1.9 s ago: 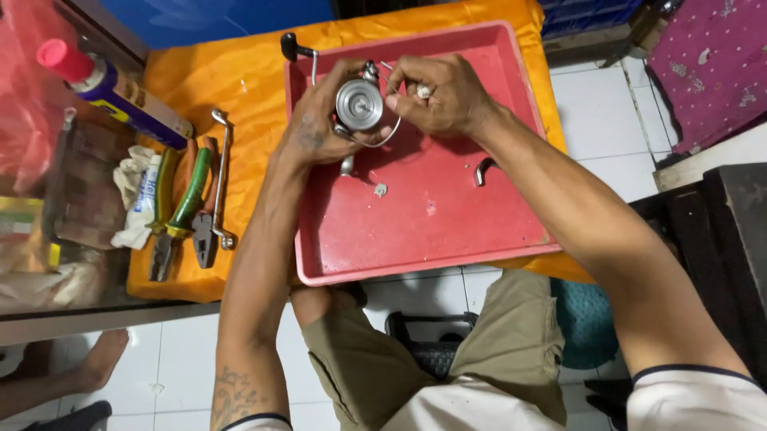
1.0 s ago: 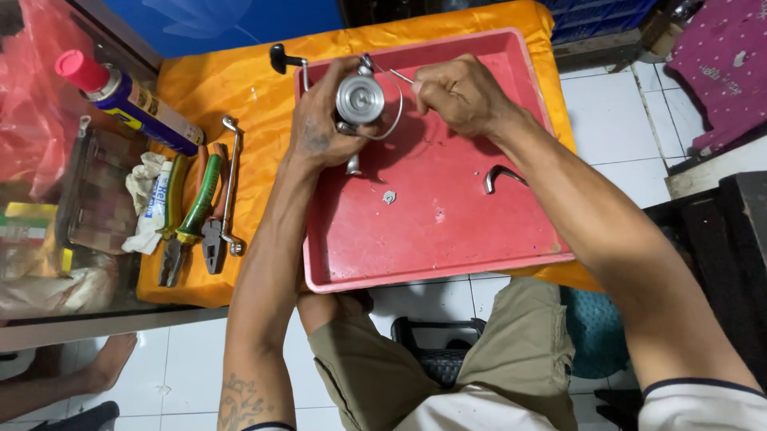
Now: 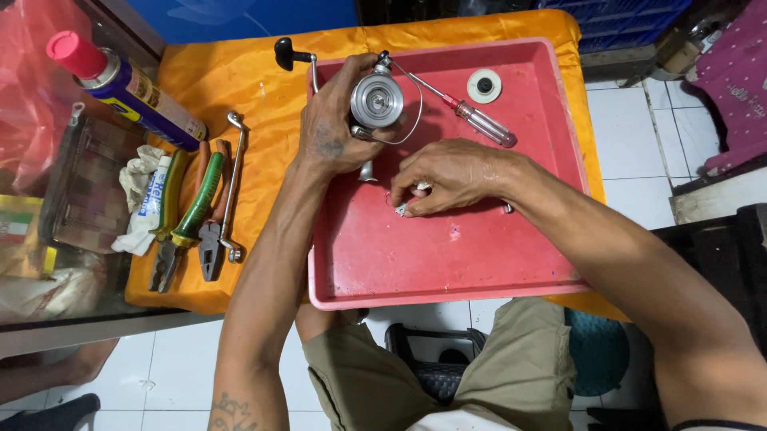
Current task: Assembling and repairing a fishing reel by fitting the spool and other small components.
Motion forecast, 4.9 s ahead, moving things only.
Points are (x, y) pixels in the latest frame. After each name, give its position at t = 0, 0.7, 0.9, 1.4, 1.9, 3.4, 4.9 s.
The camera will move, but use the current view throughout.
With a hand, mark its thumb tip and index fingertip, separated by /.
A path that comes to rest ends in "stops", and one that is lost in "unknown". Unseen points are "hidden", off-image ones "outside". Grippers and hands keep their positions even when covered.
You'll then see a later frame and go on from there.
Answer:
right hand: (409, 211)/(396, 206) (411, 211)/(397, 208) (407, 214)/(396, 208) (410, 215)/(398, 210) (408, 217)/(402, 212) (411, 214)/(405, 212) (414, 218)/(412, 215)

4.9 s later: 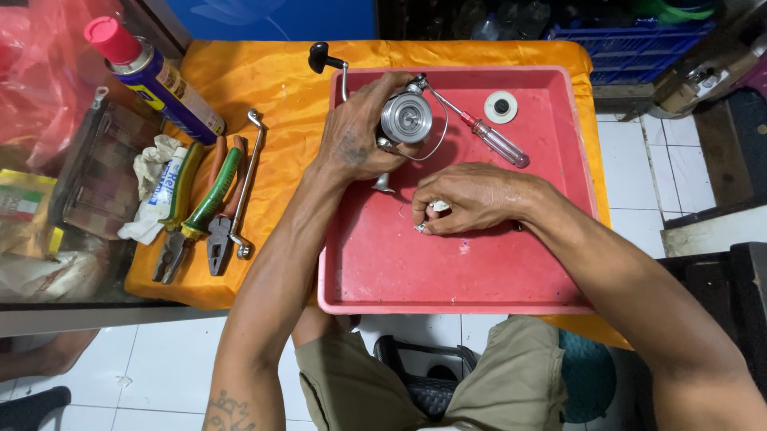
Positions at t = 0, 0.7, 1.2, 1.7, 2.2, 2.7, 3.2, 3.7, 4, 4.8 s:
small crumpled white tissue wad: (440, 206) (445, 191) (476, 124) (475, 123) (475, 121) (477, 121) (469, 138) (462, 147) (460, 147) (467, 143)
tiny thin metal washer: hidden (418, 215) (423, 122) (424, 123) (423, 123) (427, 126) (420, 121) stops
right hand: (427, 230)/(425, 226) (414, 218)/(416, 217) (428, 131)/(427, 121) (424, 128)/(424, 119) (424, 126)/(425, 113) (430, 129)/(429, 119) (430, 126)/(423, 112) (431, 130)/(421, 120) (430, 134)/(420, 121) (428, 132)/(425, 119)

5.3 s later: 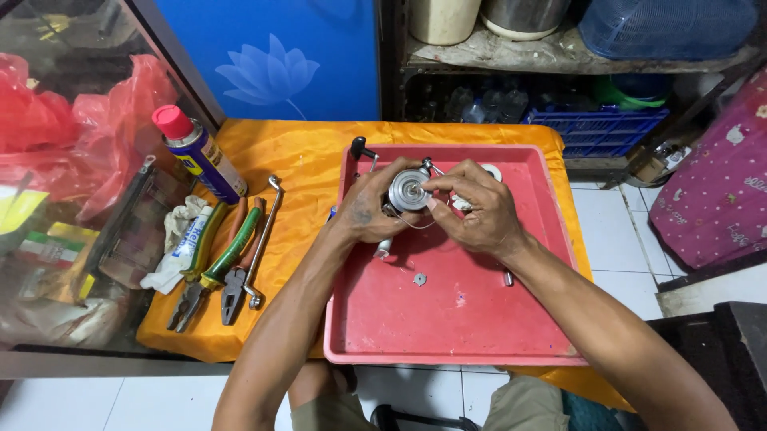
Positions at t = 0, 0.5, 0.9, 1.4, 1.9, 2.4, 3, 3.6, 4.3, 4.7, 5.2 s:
silver fishing reel body with black crank knob: (401, 194) (405, 200) (404, 190) (409, 189) (406, 183) (401, 185) (401, 184) (389, 167) (392, 171) stops
silver reel spool with red band: (410, 190) (414, 194) (411, 188) (419, 187) (415, 182) (417, 185) (413, 184) (396, 166) (401, 171) stops
small crumpled white tissue wad: (461, 202) (455, 210) (461, 202) (458, 200) (462, 202) (461, 202) (466, 202) (440, 245) (437, 259) stops
tiny thin metal washer: hidden hidden hidden hidden hidden (423, 189) (425, 189) (414, 259) hidden hidden (413, 277)
left hand: (424, 216)/(426, 168) (427, 223)/(435, 184) (420, 212)/(421, 159) (429, 226)/(422, 156) (413, 209)/(407, 156) (398, 210)/(407, 157) (395, 207)/(404, 154) (395, 192)/(383, 142) (397, 194)/(387, 148) stops
right hand: (428, 199)/(423, 186) (428, 208)/(422, 199) (428, 200)/(427, 182) (420, 213)/(422, 165) (420, 209)/(423, 175) (428, 194)/(428, 187) (431, 195)/(427, 189) (418, 253)/(418, 258) (422, 276)/(415, 276) (423, 277)/(419, 276) (430, 277)/(417, 276)

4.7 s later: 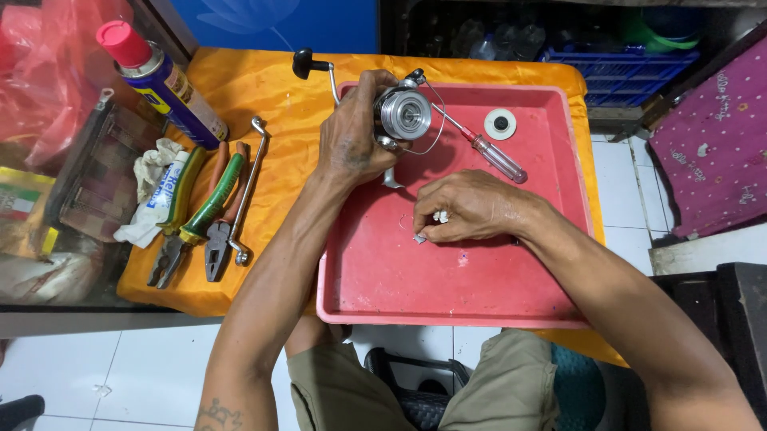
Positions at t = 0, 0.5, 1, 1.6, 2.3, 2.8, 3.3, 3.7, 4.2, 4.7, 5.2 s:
silver fishing reel body with black crank knob: (395, 114) (395, 115) (402, 123) stops
silver reel spool with red band: (405, 114) (406, 115) (415, 127) (417, 135) stops
small crumpled white tissue wad: (441, 217) (446, 215) (488, 149) (463, 155) (463, 154) (467, 153) (470, 152) (490, 147) (454, 201) (441, 212) (443, 208)
tiny thin metal washer: hidden (415, 235) (441, 131) (433, 140) (434, 139) (437, 137) (429, 146) (439, 155) (421, 222) hidden hidden
left hand: (400, 142)/(390, 86) (401, 141)/(391, 87) (405, 149)/(410, 87) (399, 161)/(414, 101) (394, 157)/(412, 97) (393, 160)/(412, 96) (398, 161)/(412, 99) (395, 153)/(407, 91) (401, 149)/(409, 90) (403, 148)/(406, 95) (399, 155)/(409, 93)
right hand: (425, 235)/(421, 234) (433, 236)/(419, 234) (444, 140)/(443, 125) (440, 139)/(444, 139) (444, 139)/(446, 142) (443, 139)/(445, 136) (436, 150)/(428, 147) (444, 164)/(442, 156) (430, 224)/(424, 224) (422, 237)/(415, 233) (419, 232)/(414, 226)

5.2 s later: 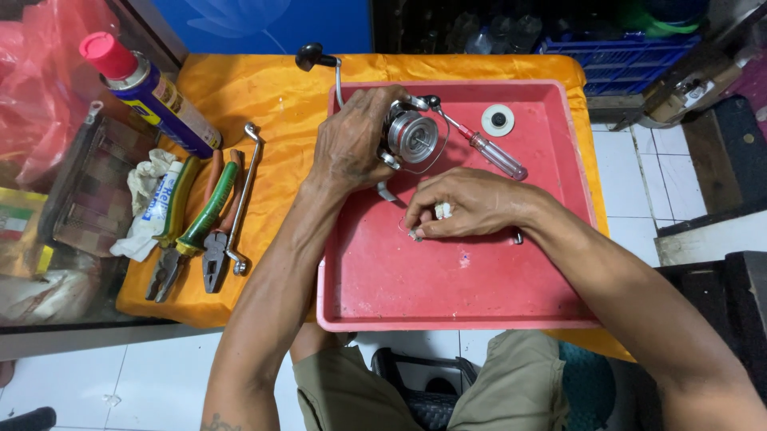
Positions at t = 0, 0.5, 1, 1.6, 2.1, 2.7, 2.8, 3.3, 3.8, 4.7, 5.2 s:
silver fishing reel body with black crank knob: (398, 132) (401, 132) (399, 134) (403, 135) (395, 121) (378, 108) (372, 102) (363, 95) (368, 102) (373, 105) (373, 106)
silver reel spool with red band: (413, 136) (423, 138) (426, 141) (440, 146) (459, 136) (454, 122) (459, 113) (441, 121) (425, 149) (430, 161) (430, 161)
small crumpled white tissue wad: (443, 211) (458, 157) (457, 159) (461, 158) (485, 150) (483, 141) (488, 134) (471, 134) (455, 156) (445, 222) (440, 224)
left hand: (397, 158)/(404, 95) (409, 167)/(414, 95) (400, 164)/(412, 102) (404, 166)/(418, 102) (406, 148)/(400, 89) (401, 122)/(374, 70) (400, 110)/(365, 65) (395, 103)/(356, 60) (396, 108)/(357, 72) (397, 117)/(361, 76) (398, 117)/(362, 78)
right hand: (419, 236)/(414, 230) (406, 179)/(419, 110) (416, 171)/(414, 116) (416, 178)/(423, 126) (433, 168)/(452, 114) (450, 151)/(475, 104) (457, 144)/(485, 100) (435, 154)/(442, 111) (426, 176)/(429, 144) (429, 240)/(420, 234) (424, 242)/(410, 234)

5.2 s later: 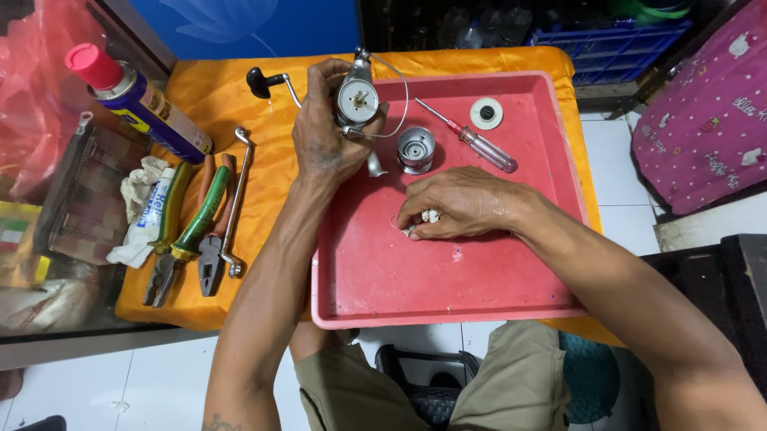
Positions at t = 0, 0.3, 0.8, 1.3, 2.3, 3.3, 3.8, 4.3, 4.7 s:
silver fishing reel body with black crank knob: (357, 102) (357, 102) (357, 102) (358, 102) (385, 120) (392, 129) (394, 133) stops
small crumpled white tissue wad: (430, 217) (430, 213) (433, 216) (434, 214) (468, 139) (455, 154) (453, 159) (452, 160) (442, 156)
tiny thin metal washer: hidden hidden hidden hidden (410, 125) (404, 134) stops
left hand: (383, 111)/(345, 74) (385, 111)/(345, 74) (384, 111)/(346, 73) (385, 112)/(345, 73) (399, 144)/(387, 85) (406, 153)/(400, 93) (416, 159)/(404, 100) (412, 160)/(405, 100) (407, 157)/(403, 101)
right hand: (415, 236)/(402, 228) (412, 232)/(403, 228) (418, 234)/(410, 229) (416, 233)/(409, 231) (419, 132)/(413, 120) (412, 141)/(405, 130) (414, 145)/(406, 135) (410, 145)/(403, 136) (408, 144)/(400, 133)

